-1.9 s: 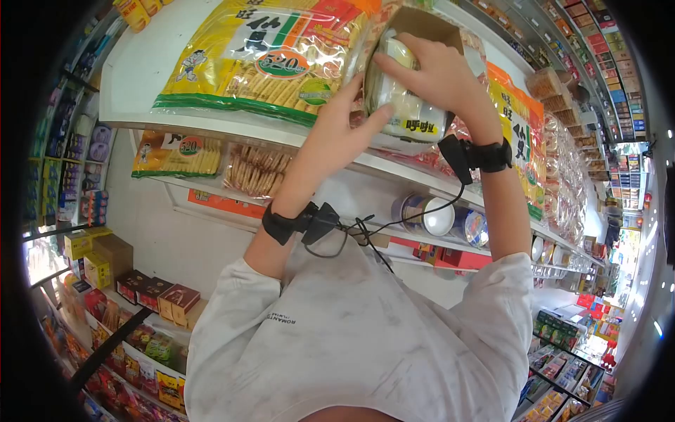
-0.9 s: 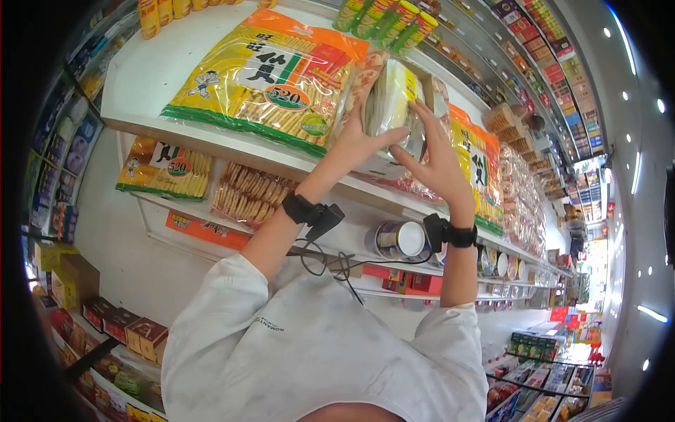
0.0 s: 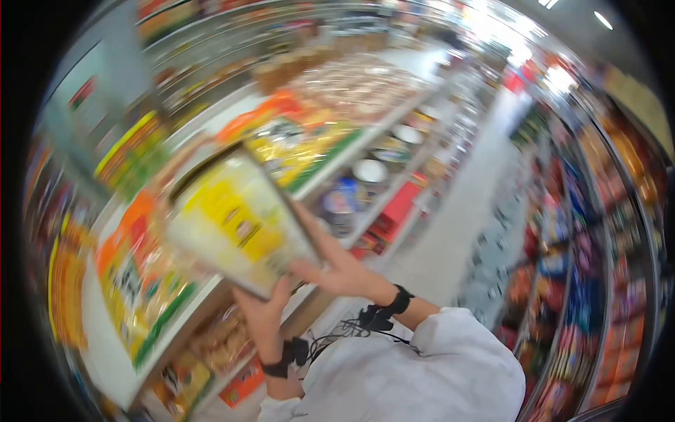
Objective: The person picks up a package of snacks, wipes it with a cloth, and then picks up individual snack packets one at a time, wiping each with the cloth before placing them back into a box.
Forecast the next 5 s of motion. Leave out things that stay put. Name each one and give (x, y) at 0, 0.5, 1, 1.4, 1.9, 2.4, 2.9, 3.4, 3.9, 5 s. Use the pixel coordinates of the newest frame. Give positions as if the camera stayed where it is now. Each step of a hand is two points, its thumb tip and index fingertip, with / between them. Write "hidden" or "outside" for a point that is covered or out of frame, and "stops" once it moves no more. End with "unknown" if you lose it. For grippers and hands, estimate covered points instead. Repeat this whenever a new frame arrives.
box of yellow-and-white snack packets: (243, 222) (531, 219) (551, 207) (546, 164) (538, 147) (541, 135) (542, 135) (545, 146) (536, 165) (533, 182)
left hand: (282, 277)/(238, 255) (528, 242)/(515, 215) (548, 219)/(544, 205) (542, 170)/(538, 167) (529, 145)/(526, 150) (538, 134)/(535, 137) (537, 132)/(538, 132) (543, 140)/(542, 144) (534, 160)/(533, 162) (531, 176)/(529, 178)
right hand: (293, 266)/(297, 199) (533, 241)/(535, 227) (552, 221)/(556, 220) (546, 173)/(552, 177) (539, 152)/(546, 157) (541, 139)/(546, 144) (540, 132)/(542, 141) (540, 143)/(545, 152) (532, 160)/(534, 169) (531, 178)/(533, 186)

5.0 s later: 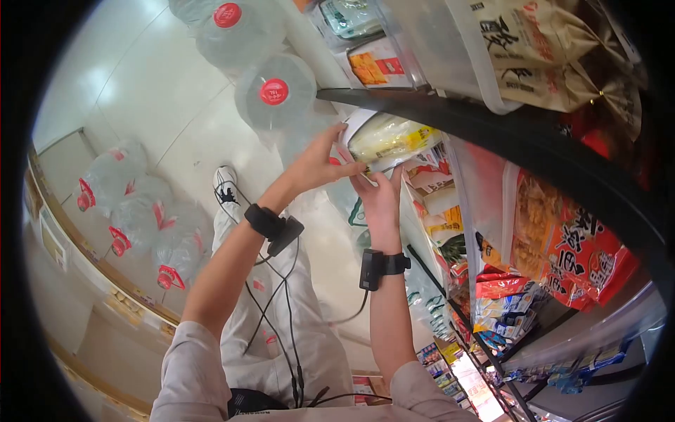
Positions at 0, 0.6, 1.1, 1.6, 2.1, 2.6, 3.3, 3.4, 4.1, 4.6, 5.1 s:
box of yellow-and-white snack packets: (388, 141) (385, 132) (394, 124) (400, 125) stops
box of red-and-white snack packets: (376, 65) (376, 65) (376, 65) (376, 65) (376, 65) (376, 65) (376, 65) (376, 65) (376, 65) (376, 65) (352, 57)
left hand: (361, 164)/(345, 124) (355, 144)/(344, 122) (378, 127)/(378, 108) (304, 144)/(313, 141) (281, 158)/(292, 154) (258, 168)/(270, 163) (253, 169)/(266, 165) (250, 169)/(263, 165) (249, 178)/(261, 174) (233, 179)/(245, 175) (223, 179)/(235, 175)
right hand: (372, 174)/(396, 150) (370, 154)/(387, 139) (389, 132)/(384, 122) (407, 147)/(393, 141) (395, 124)/(378, 118) (390, 125)/(381, 122) (408, 155)/(385, 150) (409, 153)/(389, 150) (375, 144)/(360, 141) (368, 71)/(335, 77) (352, 68)/(337, 64)

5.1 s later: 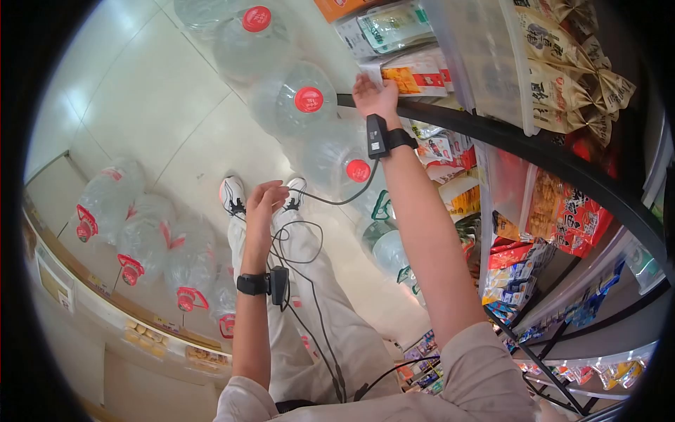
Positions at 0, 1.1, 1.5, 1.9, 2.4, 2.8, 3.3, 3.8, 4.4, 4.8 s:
box of red-and-white snack packets: (409, 77) (400, 79) (397, 81) (387, 89) (363, 112) (334, 166) (410, 287) hidden outside outside
left hand: (272, 187)/(281, 183) (260, 183)/(269, 178) (252, 183)/(262, 175) (255, 183)/(266, 176) (249, 180)/(258, 170) (318, 206)/(269, 146) (406, 372)/(317, 226) unknown
right hand: (382, 79)/(366, 75) (365, 87)/(359, 76) (363, 95)/(354, 83) (354, 108)/(344, 94) (342, 155)/(323, 143) (335, 223)/(326, 206) (380, 333)/(370, 307) outside outside outside

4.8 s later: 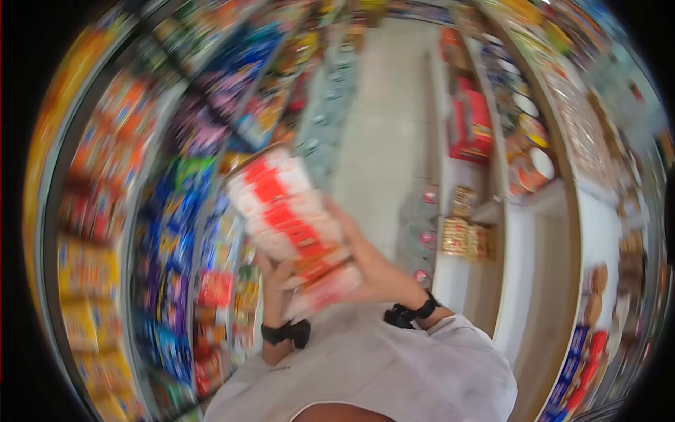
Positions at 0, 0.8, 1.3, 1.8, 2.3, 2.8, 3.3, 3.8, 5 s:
box of red-and-white snack packets: (291, 227) (394, 63) (483, 25) (541, 51) (540, 40) stops
pale grey-green cloth: hidden (537, 34) (537, 34) (537, 34) (537, 34) (537, 34) (536, 34) (528, 33) (509, 23)
red-and-white snack packet: hidden (385, 74) (482, 23) (532, 37) (533, 27) stops
left hand: (294, 267)/(272, 226) (378, 62)/(386, 65) (471, 21)/(474, 25) (531, 35)/(535, 43) (532, 20)/(538, 32) (525, 25)/(526, 33) (525, 27)/(530, 24) (519, 19)/(523, 21) (503, 12)/(509, 14)
right hand: (323, 296)/(329, 201) (440, 75)/(465, 67) (481, 24)/(501, 26) (521, 31)/(533, 38) (525, 26)/(536, 32) (523, 27)/(533, 34) (524, 28)/(532, 35) (511, 14)/(518, 17) (503, 16)/(513, 18)

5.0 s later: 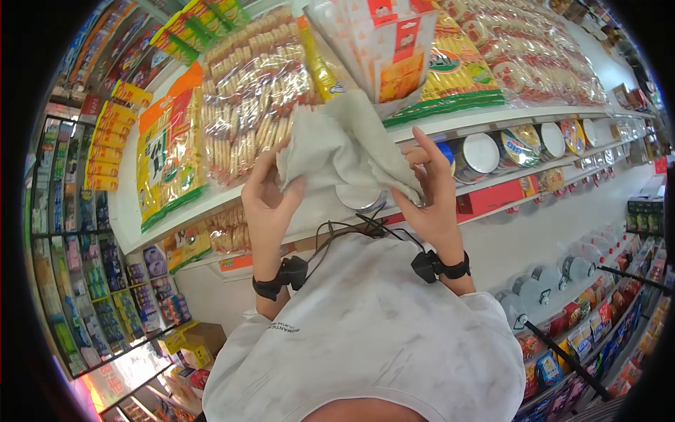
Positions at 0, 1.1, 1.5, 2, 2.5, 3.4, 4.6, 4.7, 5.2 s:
pale grey-green cloth: (346, 148) (364, 176) (347, 178) (354, 184) (353, 201) (354, 215) (354, 195) (349, 192) (349, 212)
left hand: (303, 181)/(294, 152) (315, 199)/(309, 183) (289, 191)/(281, 181) (314, 201)/(304, 192) (330, 219)/(334, 198) (345, 222)/(348, 199) (287, 181)/(319, 170) (296, 181)/(323, 164) (335, 180)/(342, 160)
right hand: (393, 185)/(407, 139) (419, 183)/(422, 168) (397, 190)/(412, 148) (399, 176)/(414, 144) (369, 203)/(364, 173) (369, 208)/(371, 192) (369, 252)/(318, 236) (364, 254)/(313, 239) (365, 284)/(313, 274)

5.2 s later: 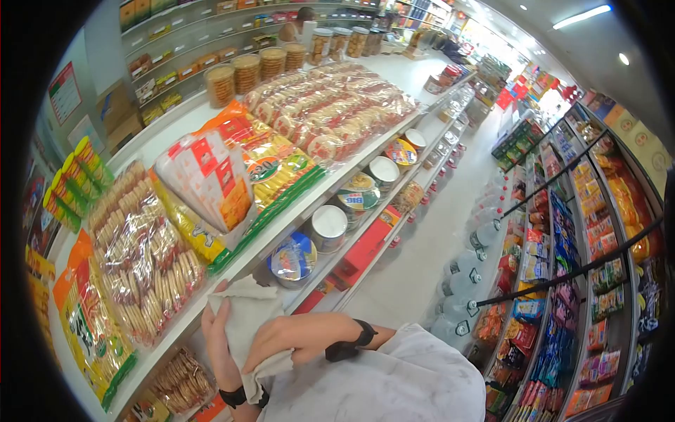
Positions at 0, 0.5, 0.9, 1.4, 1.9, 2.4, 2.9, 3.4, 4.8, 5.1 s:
pale grey-green cloth: (251, 322) (268, 320) (274, 308) (270, 269) (304, 232) (321, 228) (323, 222) (253, 288) (180, 328) (188, 280)
red-and-white snack packet: (232, 193) (232, 193) (232, 193) (232, 193) (232, 193) (224, 177) (158, 200) (225, 306) (152, 299) (176, 314)
left hand: (227, 302)/(225, 286) (244, 317)/(238, 294) (268, 320)/(240, 279) (226, 285)/(213, 267) (206, 202)/(192, 193) (202, 190)/(198, 189) (141, 227)/(136, 222) (202, 302)/(189, 281) (147, 323)/(155, 291) (158, 323)/(162, 296)
right hand: (291, 362)/(250, 372) (285, 313)/(265, 286) (299, 313)/(285, 286) (297, 289)/(291, 256) (322, 253)/(322, 233) (329, 255)/(330, 236) (323, 266)/(330, 235) (244, 305)/(234, 279) (212, 353)/(182, 334) (193, 315)/(185, 267)

